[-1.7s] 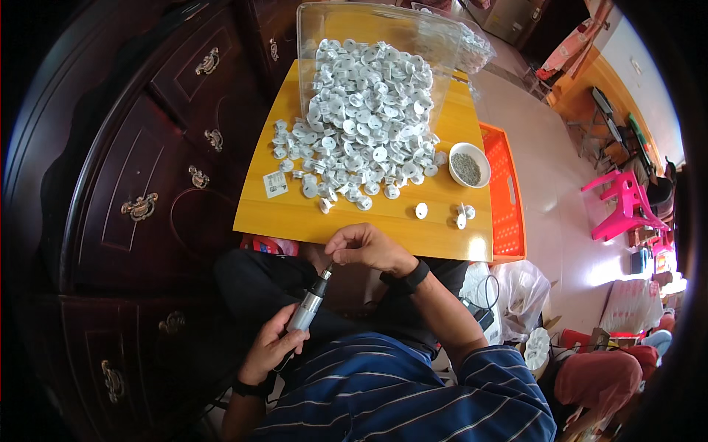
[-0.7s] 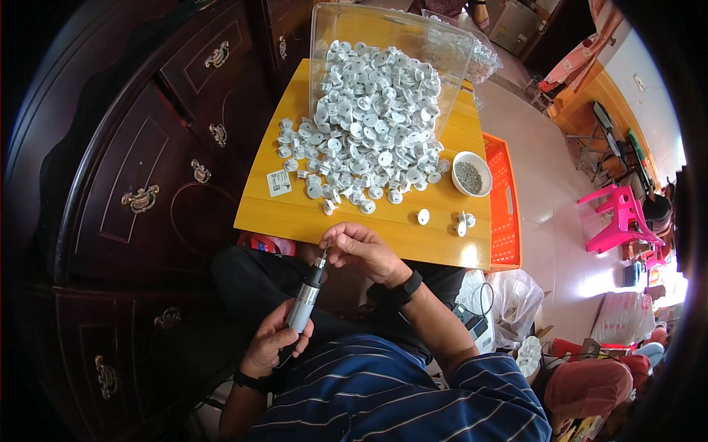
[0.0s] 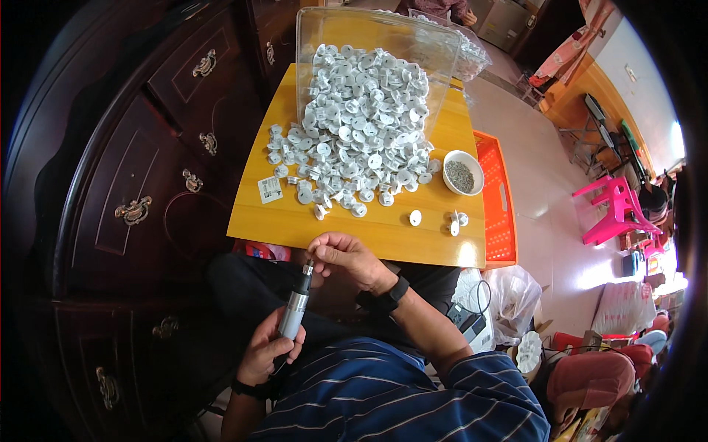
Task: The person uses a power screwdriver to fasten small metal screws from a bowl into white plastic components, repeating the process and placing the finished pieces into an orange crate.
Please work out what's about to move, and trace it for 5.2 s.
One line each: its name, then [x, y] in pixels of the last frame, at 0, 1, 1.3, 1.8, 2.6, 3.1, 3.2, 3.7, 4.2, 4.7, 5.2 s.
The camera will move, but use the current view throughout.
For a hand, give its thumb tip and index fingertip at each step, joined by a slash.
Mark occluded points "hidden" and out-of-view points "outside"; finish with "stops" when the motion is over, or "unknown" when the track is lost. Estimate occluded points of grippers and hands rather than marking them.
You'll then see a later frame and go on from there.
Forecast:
silver and black power screwdriver: [297, 306] [303, 306] [311, 301] [330, 286] [331, 281] [332, 281] [332, 281] [331, 282] [331, 279] [340, 286] [337, 302]
round white plastic component: [360, 210] [365, 216] [366, 215] [365, 225] [360, 230] [360, 231] [359, 232] [359, 233] [357, 232] [372, 225] [406, 215]
small metal screw: [312, 254] [326, 248] [337, 243] [355, 237] hidden hidden hidden hidden hidden hidden hidden
left hand: [292, 342]/[301, 311] [300, 343]/[305, 315] [312, 339]/[314, 306] [334, 317]/[329, 292] [337, 310]/[329, 285] [337, 310]/[329, 285] [337, 310]/[329, 285] [335, 308]/[332, 286] [334, 304]/[334, 285] [327, 309]/[339, 296] [332, 332]/[335, 307]
right hand: [321, 246]/[313, 250] [373, 214]/[367, 206] [375, 213]/[367, 204] [360, 227]/[357, 219] [355, 232]/[352, 225] [354, 232]/[350, 226] [354, 232]/[351, 225] [354, 235]/[351, 226] [352, 235]/[350, 227] [370, 228]/[367, 217] [431, 230]/[430, 223]

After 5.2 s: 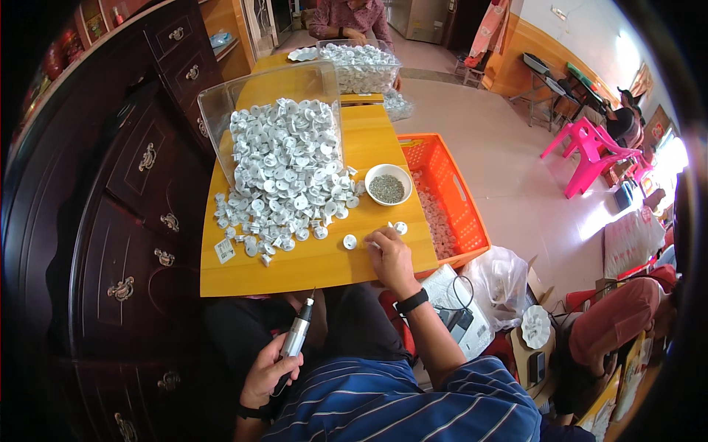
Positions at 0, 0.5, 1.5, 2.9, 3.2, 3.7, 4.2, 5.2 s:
silver and black power screwdriver: [298, 333] [294, 332] [298, 322] [282, 317] [278, 316] [283, 318] stops
round white plastic component: [342, 241] [370, 224] stops
left hand: [297, 360]/[300, 338] [298, 359]/[299, 342] [302, 348]/[304, 328] [281, 352]/[288, 327] [278, 352]/[284, 322] [283, 352]/[288, 320] [288, 349]/[291, 320] [281, 340]/[294, 319]
right hand: [373, 247]/[370, 240] [378, 217]/[377, 213] [384, 189]/[386, 188] [313, 247]/[312, 250] [301, 252]/[300, 253] [301, 255]/[298, 255] [307, 254]/[303, 251] [304, 261]/[300, 260]

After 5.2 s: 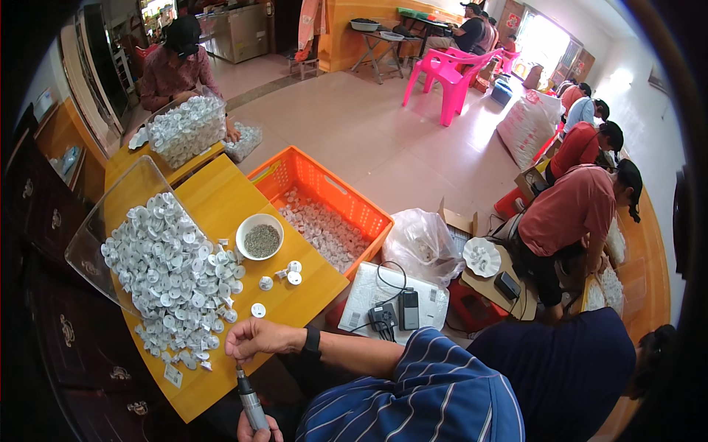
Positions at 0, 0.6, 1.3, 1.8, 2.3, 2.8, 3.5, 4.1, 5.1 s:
silver and black power screwdriver: [252, 406] [256, 406] [264, 399] [262, 383] [267, 380] [266, 380] [265, 380] [265, 384] [266, 386]
round white plastic component: [258, 309] [258, 309] [258, 312] [257, 320] [259, 327] [258, 327] [259, 328] [260, 333] [267, 313]
small metal screw: [237, 359] [238, 364] [248, 349] [250, 335] hidden hidden hidden hidden hidden
left hand: [264, 429]/[262, 404] [275, 424]/[263, 406] [286, 420]/[266, 400] [283, 402]/[263, 382] [286, 396]/[267, 380] [285, 396]/[264, 379] [285, 397]/[266, 382] [281, 398]/[268, 382] [276, 408]/[273, 392]
right hand: [233, 353]/[230, 353] [236, 357]/[230, 355] [262, 308]/[259, 296] [259, 320]/[251, 312] [260, 327]/[257, 322] [260, 328]/[256, 323] [261, 329]/[258, 324] [263, 335]/[259, 329] [264, 317]/[261, 311]

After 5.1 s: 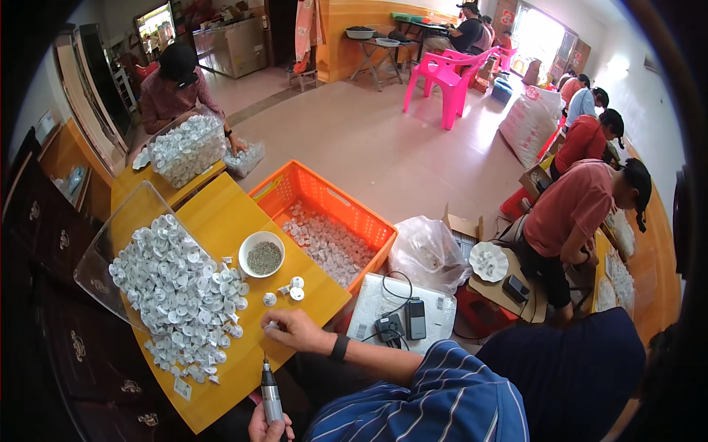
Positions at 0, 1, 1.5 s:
right hand: [269, 331]/[266, 325] [274, 252]/[274, 248] [276, 250]/[277, 247]

